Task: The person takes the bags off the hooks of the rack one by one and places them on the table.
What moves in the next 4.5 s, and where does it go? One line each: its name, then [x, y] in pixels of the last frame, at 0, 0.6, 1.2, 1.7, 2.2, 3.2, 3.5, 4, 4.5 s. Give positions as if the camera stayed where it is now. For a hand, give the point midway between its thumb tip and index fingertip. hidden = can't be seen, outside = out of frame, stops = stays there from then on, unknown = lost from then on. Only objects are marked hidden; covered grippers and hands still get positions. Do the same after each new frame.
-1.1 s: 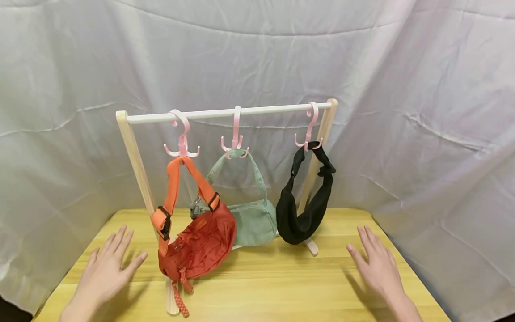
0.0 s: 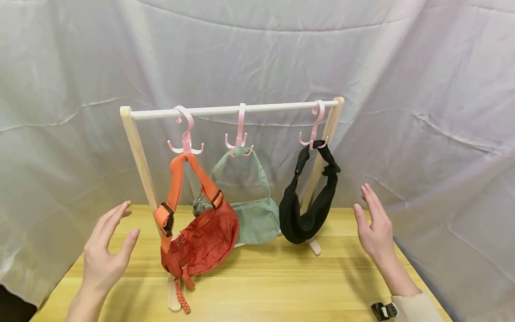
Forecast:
left hand: [135, 215] [144, 203] [149, 195] stops
right hand: [360, 197] [349, 176] [343, 155] [334, 145] [334, 142] stops

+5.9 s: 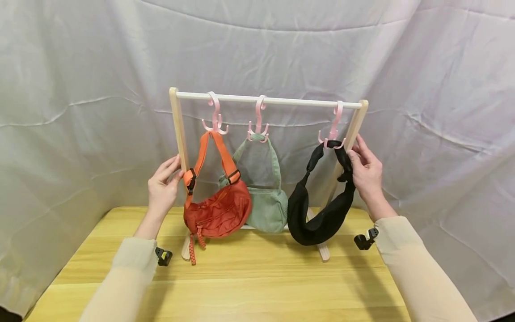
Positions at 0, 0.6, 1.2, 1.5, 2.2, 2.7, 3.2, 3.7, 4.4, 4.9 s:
left hand: [183, 164] [183, 164] [182, 163] [181, 164] [176, 160] [177, 148] [181, 139] [189, 128] [200, 110] [208, 94]
right hand: [354, 142] [354, 141] [360, 144] [360, 146] [351, 147] [335, 148] [315, 147] [294, 153] [276, 157] [263, 158]

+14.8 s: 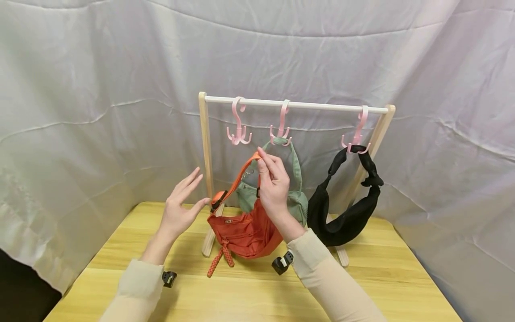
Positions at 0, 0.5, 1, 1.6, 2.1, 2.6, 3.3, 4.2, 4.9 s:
orange waist bag: [246, 234] [247, 235] [247, 235] [247, 235] [247, 234] [244, 231] [243, 235] [240, 235] [231, 240]
left hand: [207, 189] [209, 204] [213, 213] [214, 216] [213, 217] [205, 213] [199, 211] [191, 203] [186, 202]
right hand: [260, 155] [261, 155] [263, 153] [265, 152] [270, 153] [277, 160] [281, 178] [289, 202] [281, 221]

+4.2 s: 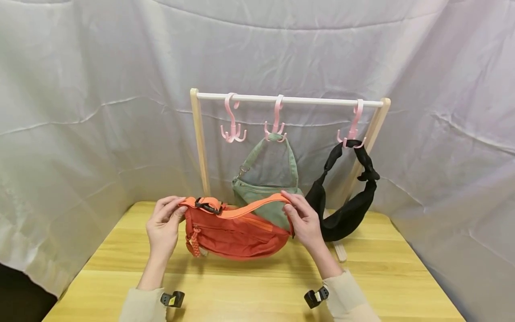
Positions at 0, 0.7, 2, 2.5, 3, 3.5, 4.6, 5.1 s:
orange waist bag: [237, 233] [227, 238] [221, 237] [221, 236] [222, 237] [224, 236] [198, 241] [179, 245]
left hand: [186, 203] [181, 201] [177, 199] [174, 197] [171, 197] [173, 199] [147, 211] [127, 215]
right hand: [285, 199] [277, 218] [267, 234] [264, 235] [267, 233] [273, 229] [249, 226] [229, 231]

